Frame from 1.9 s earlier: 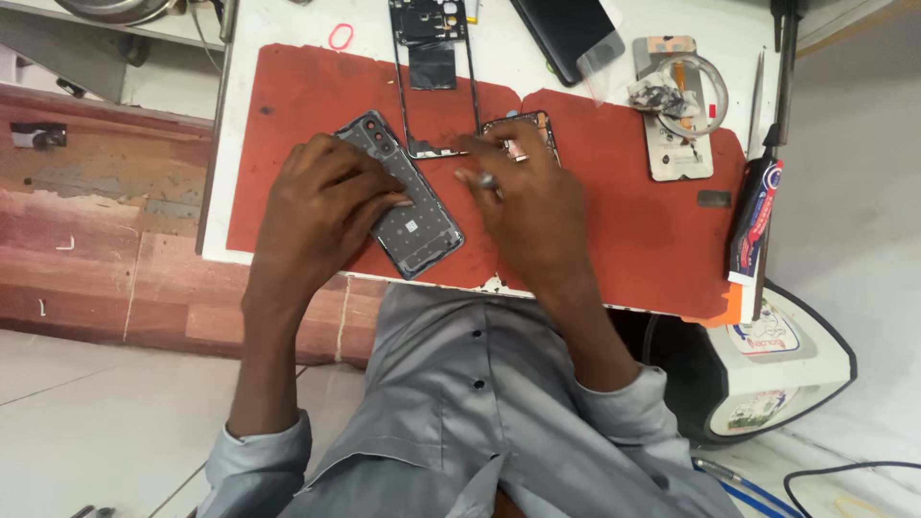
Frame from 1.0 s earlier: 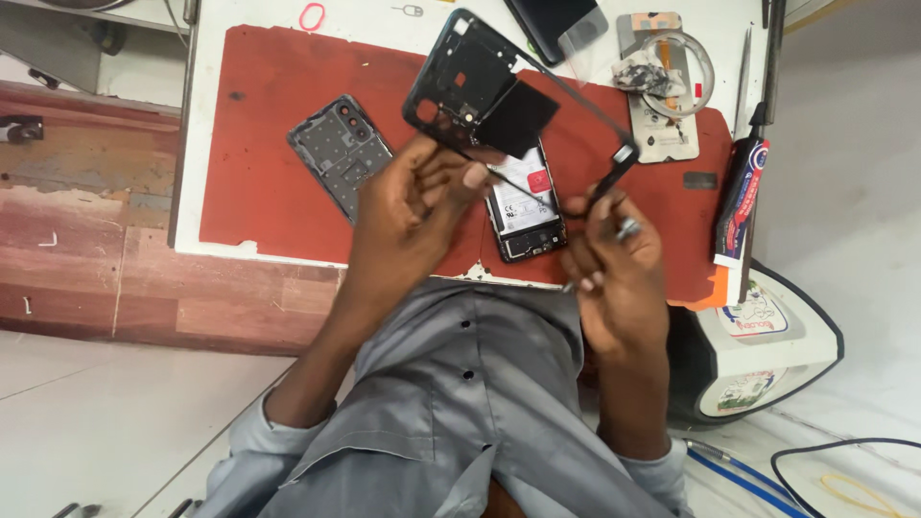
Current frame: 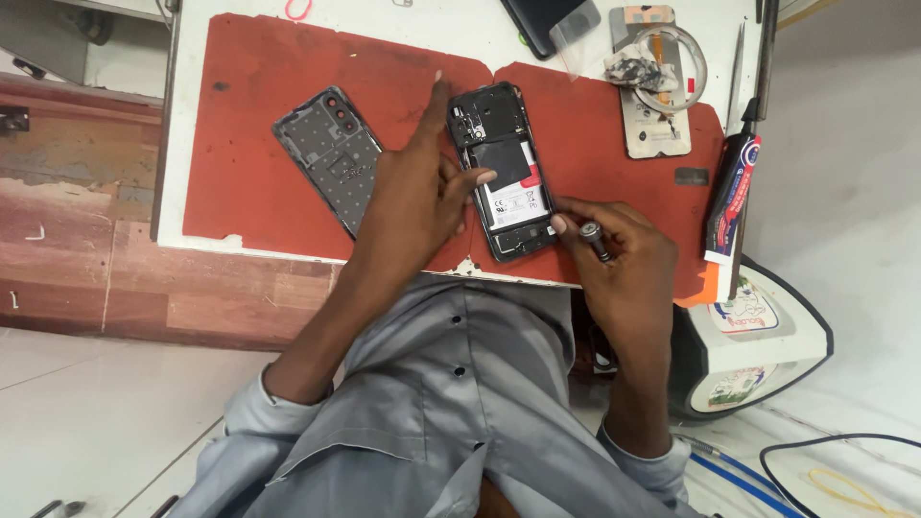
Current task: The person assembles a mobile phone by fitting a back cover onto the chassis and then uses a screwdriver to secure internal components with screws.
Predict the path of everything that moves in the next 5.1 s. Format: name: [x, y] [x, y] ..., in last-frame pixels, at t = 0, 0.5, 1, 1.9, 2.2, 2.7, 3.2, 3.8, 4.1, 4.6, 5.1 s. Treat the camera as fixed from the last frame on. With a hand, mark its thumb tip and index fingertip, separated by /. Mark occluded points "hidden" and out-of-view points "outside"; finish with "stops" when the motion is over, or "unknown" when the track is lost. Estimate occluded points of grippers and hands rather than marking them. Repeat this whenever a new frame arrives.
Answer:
black phone midframe with blue rim: [504, 170] [503, 169] [503, 169] [518, 165] [523, 145] [492, 157] [495, 154] [489, 161] [486, 170] [484, 148] [484, 153]
smartphone chassis with exposed battery: [504, 173] [504, 173] [498, 166] [502, 159] [509, 140] [472, 155] [478, 155] [473, 158] [469, 165] [479, 145] [485, 152]
silver precision screwdriver: [596, 242] [591, 238] [591, 156] [563, 183] [551, 194] stops
left hand: [488, 175]/[433, 80] [514, 246]/[473, 131] [513, 271]/[489, 159] [508, 272]/[511, 206] [508, 245]/[506, 188] [444, 115]/[441, 98] [450, 130]/[449, 91] [444, 136]/[442, 115] [451, 151]/[452, 134] [442, 137]/[434, 85] [422, 138]/[431, 104]
right hand: [555, 221]/[562, 195] [552, 223]/[564, 204] [589, 148]/[591, 125] [549, 84]/[544, 60] [583, 82]/[581, 49] [552, 143]/[570, 103] [569, 126]/[581, 110] [559, 139]/[569, 121] [540, 152]/[557, 141] [554, 133]/[568, 112] [548, 125]/[558, 112]

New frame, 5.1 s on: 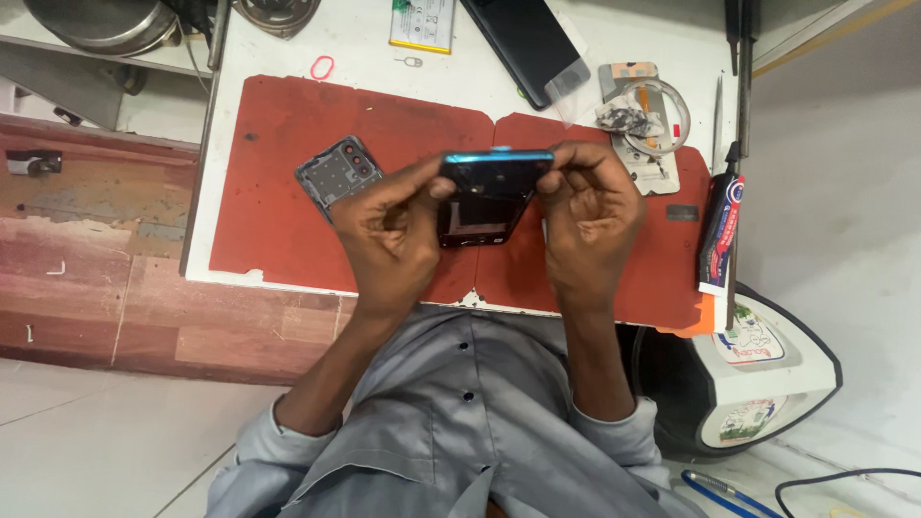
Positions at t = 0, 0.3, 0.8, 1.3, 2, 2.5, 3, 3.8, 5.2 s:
black phone midframe with blue rim: [488, 191] [467, 183] [430, 200] [405, 189] [425, 219] [403, 219] [432, 228] [447, 196] [429, 163]
smartphone chassis with exposed battery: [486, 197] [467, 186] [431, 202] [403, 189] [425, 218] [403, 218] [432, 224] [447, 196] [429, 163]
left hand: [432, 179]/[440, 150] [418, 156]/[427, 133] [473, 199]/[417, 157] [399, 179]/[345, 134] [386, 219]/[379, 184] [367, 227]/[380, 200] [410, 242]/[413, 211] [411, 151]/[417, 162] [414, 148]/[399, 133]
right hand: [544, 167]/[553, 155] [514, 191]/[522, 174] [502, 206]/[496, 193] [493, 249]/[513, 223] [567, 227]/[559, 212] [510, 238]/[528, 221] [507, 254]/[531, 239] [536, 220]/[526, 207] [561, 224]/[554, 203]

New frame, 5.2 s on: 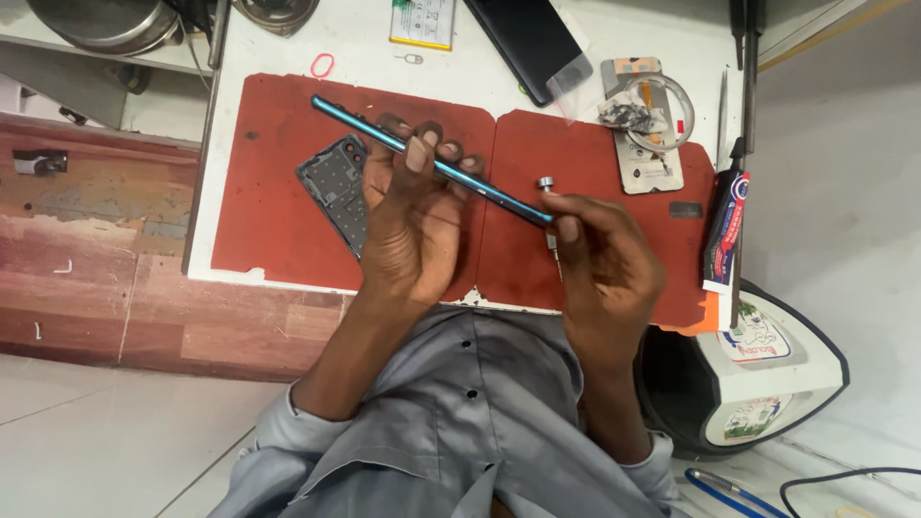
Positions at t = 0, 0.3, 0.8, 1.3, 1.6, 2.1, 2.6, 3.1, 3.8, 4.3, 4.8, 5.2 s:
black phone midframe with blue rim: [432, 161] [437, 165] [436, 175] [431, 170] [431, 170] [441, 168] [463, 185] [494, 205] [508, 228] hidden hidden hidden
smartphone chassis with exposed battery: [432, 161] [437, 165] [436, 175] [425, 173] [424, 176] [434, 173] [459, 188] [491, 212] [508, 230] [438, 151] [450, 197] [450, 204]
left hand: [416, 146]/[402, 131] [424, 153]/[405, 141] [456, 176]/[402, 143] [457, 190]/[398, 150] [462, 197]/[403, 142] [485, 200]/[422, 121] [464, 178]/[450, 134] [506, 212]/[480, 203] [510, 237]/[504, 218] [381, 102]/[411, 89] [411, 125]/[442, 153] [412, 137]/[449, 146]
right hand: [563, 221]/[556, 200] [549, 230]/[565, 211] [562, 238]/[573, 217] [536, 230]/[544, 211] [516, 224]/[525, 205] [512, 219]/[517, 190] [510, 207]/[525, 189] [546, 230]/[579, 191] [529, 240]/[559, 218] [516, 272]/[520, 202] [545, 240]/[575, 216] [516, 244]/[532, 245]

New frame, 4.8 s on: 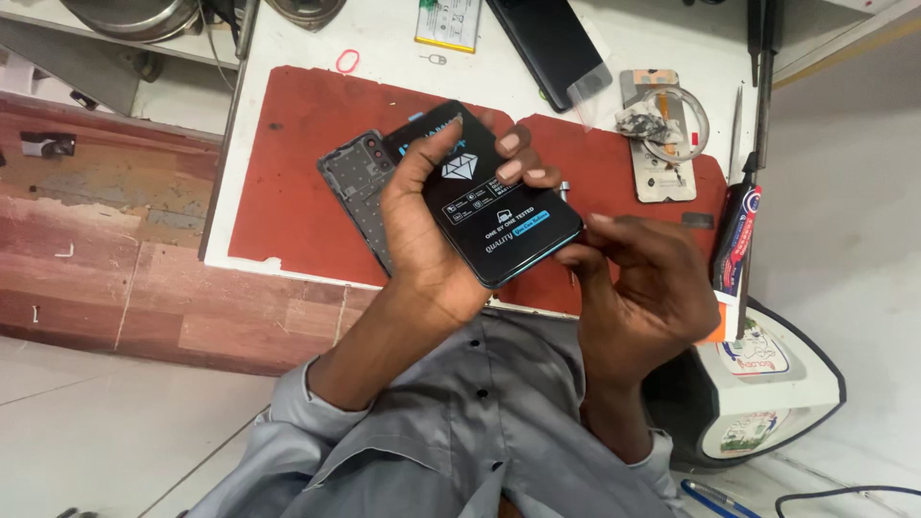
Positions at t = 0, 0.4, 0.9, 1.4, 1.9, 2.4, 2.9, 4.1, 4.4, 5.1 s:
smartphone chassis with exposed battery: [479, 191] [479, 199] [467, 203] [470, 201] [471, 200] [460, 192] [496, 192] [492, 204] stops
left hand: [447, 119]/[476, 148] [446, 132]/[481, 143] [437, 142]/[465, 151] [451, 141]/[478, 145] [462, 167]/[479, 149] [468, 145]/[467, 115] [533, 247]/[472, 126] [545, 277]/[454, 172] [552, 267]/[454, 185] [551, 238]/[481, 177]
right hand: [569, 239]/[600, 217] [540, 242]/[559, 242] [529, 230]/[546, 239] [520, 240]/[542, 249] [516, 244]/[546, 241] [527, 243]/[528, 237] [605, 246]/[597, 233] [598, 263]/[621, 248] [586, 259]/[620, 241] [568, 247]/[589, 207]

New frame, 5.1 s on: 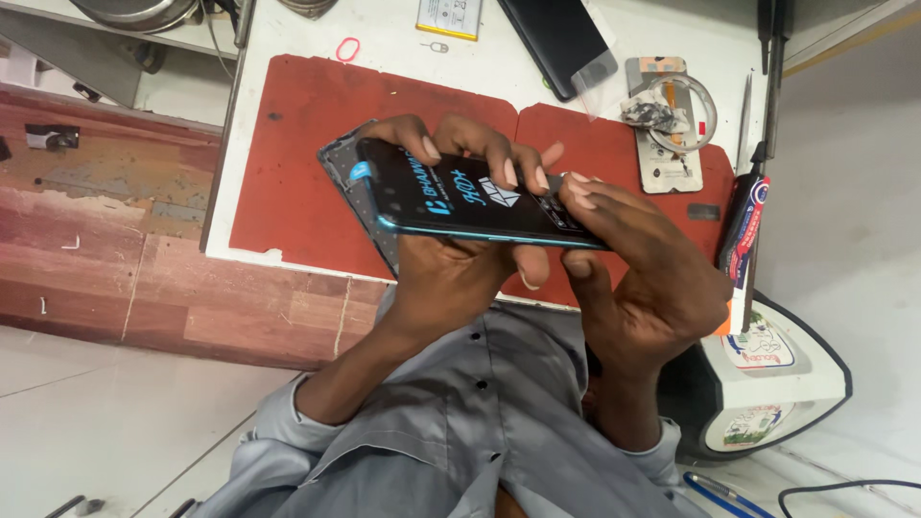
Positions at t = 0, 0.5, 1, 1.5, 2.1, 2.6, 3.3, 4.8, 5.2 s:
black phone midframe with blue rim: hidden hidden [534, 148] [569, 156] [569, 158] [577, 155] [546, 153] [546, 194] [546, 194]
smartphone chassis with exposed battery: [482, 197] [488, 199] [534, 148] [563, 156] [566, 158] [576, 155] [546, 153] [538, 193] [538, 193]
silver precision screwdriver: [565, 195] [565, 195] hidden hidden hidden hidden hidden [581, 214] [573, 211]
left hand: [550, 233]/[475, 171] [511, 253]/[463, 173] [465, 150]/[479, 89] [587, 276]/[525, 119] [583, 277]/[526, 114] [521, 234]/[490, 107] [488, 217]/[461, 107] [546, 188]/[511, 168] [510, 223]/[512, 218]
right hand: [566, 243]/[588, 201] [569, 241]/[589, 208] [599, 182]/[578, 166] [583, 212]/[547, 188] [586, 225]/[554, 205] [649, 230]/[608, 185] [640, 262]/[603, 193] [566, 222]/[587, 208] [559, 221]/[583, 204]

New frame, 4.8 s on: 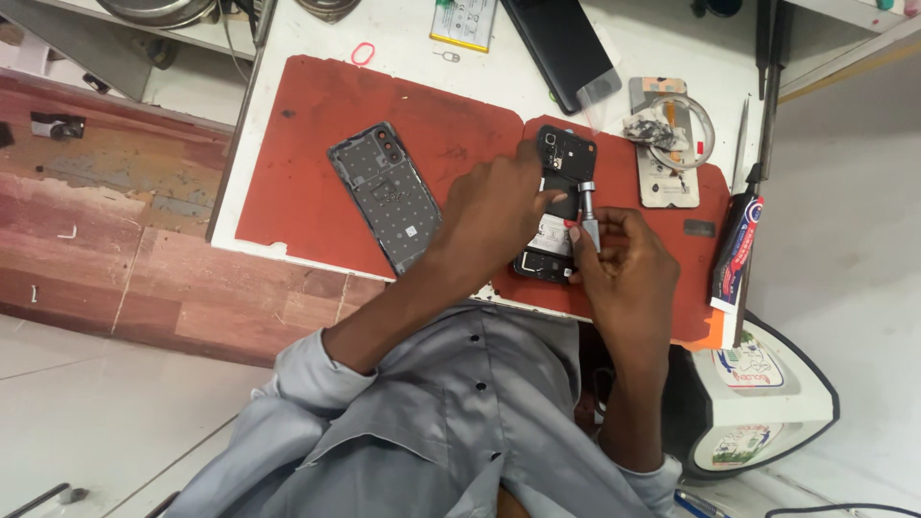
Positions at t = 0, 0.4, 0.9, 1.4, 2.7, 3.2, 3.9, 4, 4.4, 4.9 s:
gray phone back cover: [390, 200] [390, 200] [407, 193] [423, 193] [459, 194] stops
silver precision screwdriver: [590, 220] [583, 217] [567, 206] [549, 185] [510, 157] [509, 156] [523, 150] stops
left hand: [555, 195]/[522, 174] [517, 228]/[520, 224] [454, 259]/[391, 109] [425, 274]/[425, 116] [444, 271]/[475, 132] [460, 270]/[478, 130] [486, 197]/[472, 163] [487, 189]/[475, 168] [483, 189]/[474, 174] [479, 190]/[477, 171]
right hand: [574, 228]/[594, 216] [567, 227]/[590, 212] [557, 213]/[574, 198] [553, 196]/[568, 192] [508, 154]/[546, 108] [502, 152]/[549, 99] [531, 147]/[574, 99] [534, 147]/[575, 100] stops

